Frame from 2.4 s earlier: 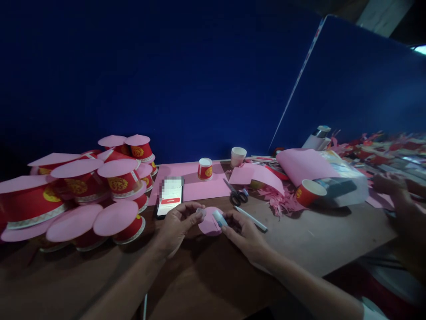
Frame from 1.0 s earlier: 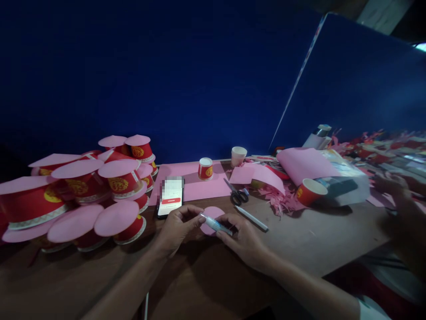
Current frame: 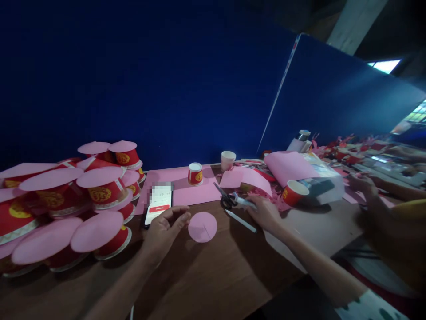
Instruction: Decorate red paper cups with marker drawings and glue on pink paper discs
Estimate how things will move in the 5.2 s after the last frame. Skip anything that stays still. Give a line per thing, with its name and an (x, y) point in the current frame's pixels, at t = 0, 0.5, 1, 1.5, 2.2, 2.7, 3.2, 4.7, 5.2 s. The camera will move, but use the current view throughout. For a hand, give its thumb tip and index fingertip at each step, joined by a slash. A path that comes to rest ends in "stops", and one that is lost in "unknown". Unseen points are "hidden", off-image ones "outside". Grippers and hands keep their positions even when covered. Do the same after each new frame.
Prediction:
red paper cup with gold emblem: (195, 173) (195, 173) (191, 174) (190, 176) (186, 207) (186, 217) (183, 207) (187, 224) (182, 257)
left hand: (189, 215)/(188, 209) (186, 213)/(187, 212) (185, 216)/(188, 214) (183, 216)/(186, 214) (162, 201)/(181, 202) (172, 206)/(191, 205) (186, 218)/(171, 195) (163, 205)/(159, 195) (167, 207)/(168, 198)
right hand: (247, 207)/(244, 200) (239, 200)/(236, 195) (194, 172)/(202, 157) (190, 172)/(198, 160) (202, 196)/(197, 177) (199, 206)/(193, 184) (201, 206)/(197, 187) (194, 221)/(191, 202) (203, 237)/(197, 218)

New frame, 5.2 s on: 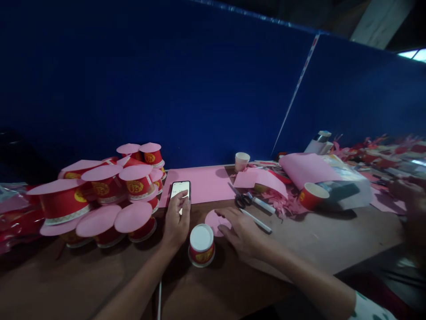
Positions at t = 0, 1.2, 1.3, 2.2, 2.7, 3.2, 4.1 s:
pink paper disc with a slit: (217, 222) (237, 242) stops
glue stick: (262, 204) (262, 204) (262, 204) (262, 204) (262, 204) (258, 202) (244, 205)
red paper cup with gold emblem: (202, 245) (203, 238) (202, 236) (205, 229) (206, 218) stops
left hand: (189, 200)/(189, 193) (208, 254)/(215, 221) (220, 280)/(231, 243) (212, 315)/(231, 284) outside (245, 284)/(237, 256) (249, 253)/(245, 229)
right hand: (220, 230)/(214, 213) (256, 246)/(248, 242) (261, 235)/(251, 228) (214, 238)/(215, 201) (220, 224)/(221, 193) (266, 209)/(263, 199) (253, 198)/(247, 204)

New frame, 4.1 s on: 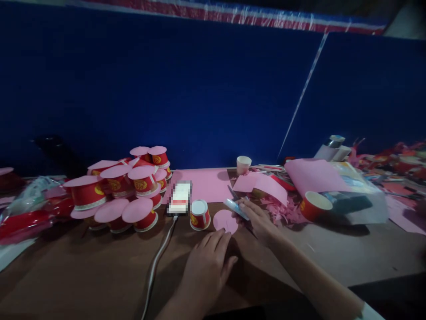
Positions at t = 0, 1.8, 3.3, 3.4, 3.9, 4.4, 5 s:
glue stick: (236, 209) (234, 244) (233, 223) (233, 223) (229, 224) stops
left hand: (230, 255)/(230, 232) (152, 237)/(160, 229) (222, 264)/(219, 237) (222, 262)/(220, 240) (222, 259)/(220, 234) (221, 256)/(220, 236) (221, 258)/(220, 232)
right hand: (240, 203)/(235, 209) (236, 240)/(232, 243) (230, 225)/(229, 221) (229, 224)/(228, 221) (223, 225)/(225, 226) (227, 224)/(230, 229) (224, 223)/(225, 224)

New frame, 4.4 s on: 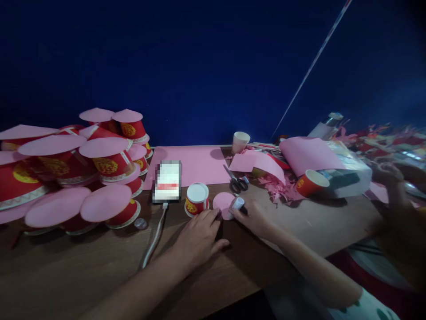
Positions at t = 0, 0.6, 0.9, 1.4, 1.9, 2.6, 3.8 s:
glue stick: (236, 205) (233, 205) (246, 202) (245, 202) (230, 205) (234, 205) (231, 208)
right hand: (231, 209)/(234, 213) (229, 207)/(229, 209) (242, 205)/(239, 204) (241, 205)/(239, 203) (227, 209)/(227, 207) (231, 209)/(232, 211) (227, 211)/(227, 211)

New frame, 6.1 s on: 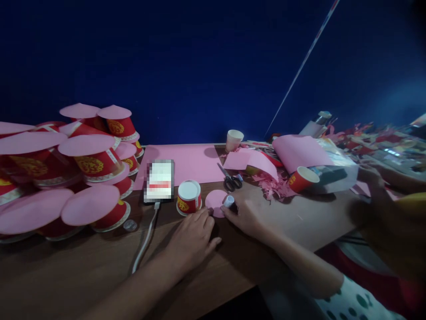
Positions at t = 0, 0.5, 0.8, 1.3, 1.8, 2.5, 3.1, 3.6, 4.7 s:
glue stick: (228, 203) (245, 184) stops
left hand: (217, 240)/(213, 221) (217, 240)/(214, 220) (218, 241)/(214, 221) (215, 241)/(214, 224) (218, 244)/(216, 223) (218, 245)/(218, 221) (218, 247)/(217, 223) (218, 247)/(217, 225) (218, 248)/(216, 230)
right hand: (226, 207)/(227, 207) (246, 190)/(245, 181) (248, 186)/(245, 180) (231, 203)/(227, 192) (227, 203)/(225, 194) (225, 200)/(225, 192) (222, 198)/(223, 191) stops

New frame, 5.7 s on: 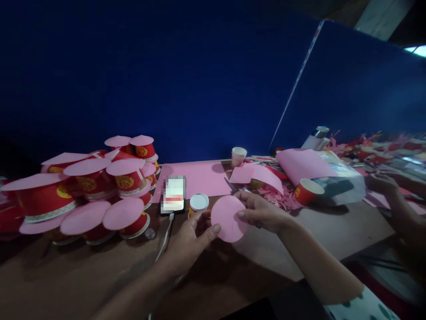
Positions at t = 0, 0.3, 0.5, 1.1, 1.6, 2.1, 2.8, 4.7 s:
pink paper disc with a slit: (230, 219) (212, 220) (210, 221) (212, 214) (215, 213) (215, 213) (216, 213) hidden
left hand: (220, 224)/(219, 210) (208, 225)/(209, 221) (207, 225)/(208, 218) (212, 219)/(212, 216) (214, 219)/(213, 214) (221, 222)/(215, 211) (221, 223)/(213, 211) unknown
right hand: (239, 213)/(232, 203) (224, 229)/(215, 220) (222, 231)/(214, 225) (221, 221)/(215, 216) (222, 219)/(214, 212) (221, 219)/(217, 213) (222, 220)/(214, 218) unknown

